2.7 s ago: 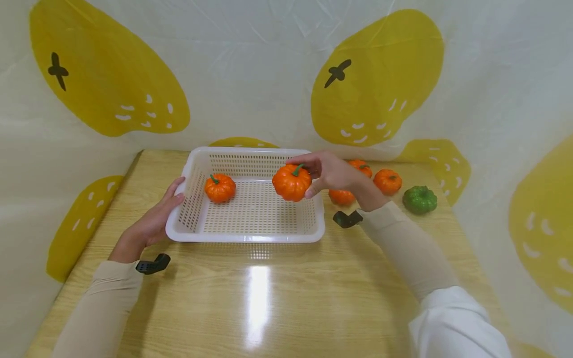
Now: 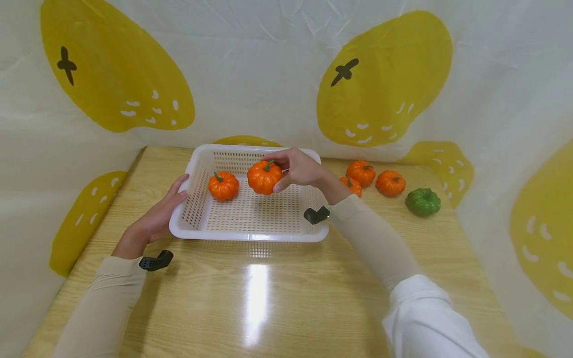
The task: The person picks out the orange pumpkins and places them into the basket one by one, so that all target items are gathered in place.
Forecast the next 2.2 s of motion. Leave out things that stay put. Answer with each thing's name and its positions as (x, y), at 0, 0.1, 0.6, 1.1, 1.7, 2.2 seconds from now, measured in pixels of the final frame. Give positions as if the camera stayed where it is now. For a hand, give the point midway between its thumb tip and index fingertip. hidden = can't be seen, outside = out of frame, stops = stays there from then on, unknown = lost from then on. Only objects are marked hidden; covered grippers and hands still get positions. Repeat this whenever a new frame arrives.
small orange pumpkin: (265, 177) (264, 176) (261, 177) (259, 178) (257, 177) (253, 177)
right hand: (272, 175) (271, 175) (268, 176) (265, 176) (263, 176) (259, 175)

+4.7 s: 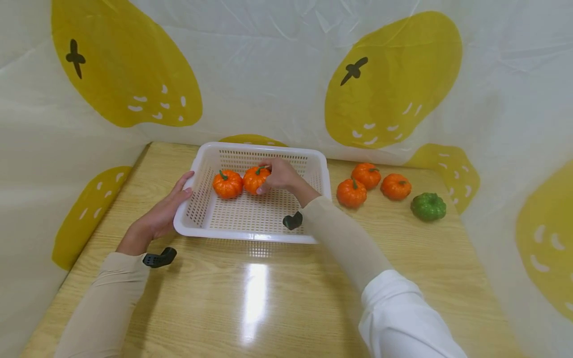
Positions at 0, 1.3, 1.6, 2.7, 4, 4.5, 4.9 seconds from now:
right hand: (262, 179) (264, 180) (264, 181) (267, 179) (318, 155) (340, 157) (359, 170)

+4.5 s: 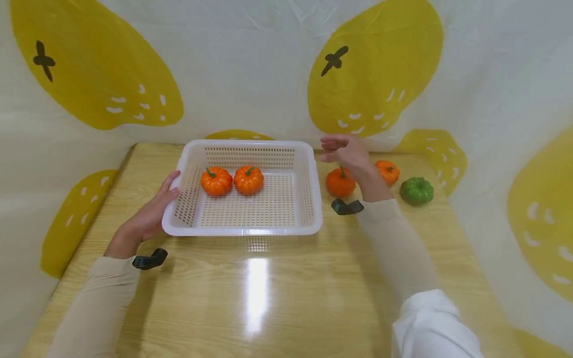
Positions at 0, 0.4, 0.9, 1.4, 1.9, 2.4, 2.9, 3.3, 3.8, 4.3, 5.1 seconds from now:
small orange pumpkin: (340, 183) (340, 183) (340, 183) (337, 181) (338, 180) (336, 174) (333, 168) (331, 165) (326, 161) (319, 160) (308, 159)
right hand: (327, 149) (346, 161) (348, 177) (346, 178) (346, 178) (345, 172) (341, 165) (340, 163) (335, 159) (327, 158) (315, 156)

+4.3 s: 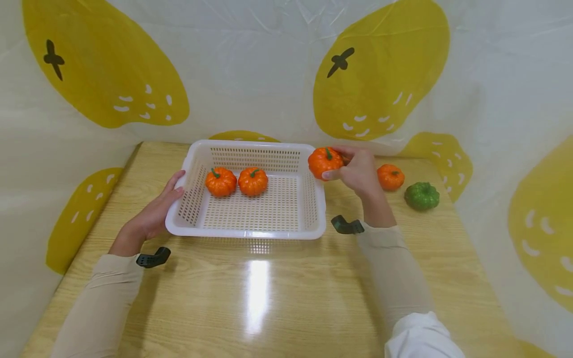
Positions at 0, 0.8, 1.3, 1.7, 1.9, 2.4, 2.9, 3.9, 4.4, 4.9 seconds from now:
small orange pumpkin: (325, 163) (313, 161) (306, 161) (302, 162) (300, 162) (295, 164) (293, 163) (287, 166) (284, 167) (283, 168)
right hand: (333, 162) (321, 159) (312, 159) (308, 160) (306, 160) (301, 163) (298, 162) (293, 166) stops

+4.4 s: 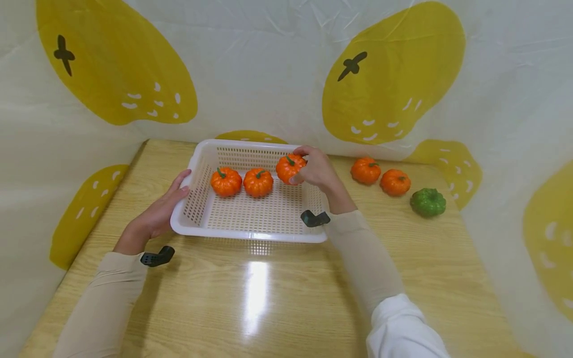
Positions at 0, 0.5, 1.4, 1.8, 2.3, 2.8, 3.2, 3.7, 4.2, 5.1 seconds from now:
small orange pumpkin: (291, 169) (289, 171) (289, 173) (289, 176) (289, 179) (289, 181) stops
right hand: (298, 168) (297, 170) (296, 171) (296, 173) (296, 175) (295, 177) (295, 178) (298, 178) (308, 158) (360, 147)

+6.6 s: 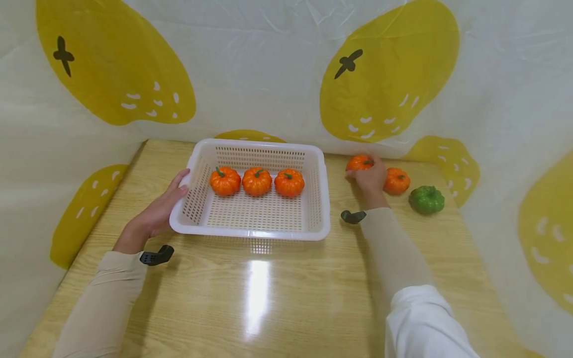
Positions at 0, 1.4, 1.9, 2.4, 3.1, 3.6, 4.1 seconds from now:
small orange pumpkin: (361, 166) (358, 160) (353, 151) (345, 147) (330, 147) (317, 150) (304, 153)
right hand: (365, 163) (360, 155) (356, 149) (348, 144) (332, 145) (319, 148) (305, 152)

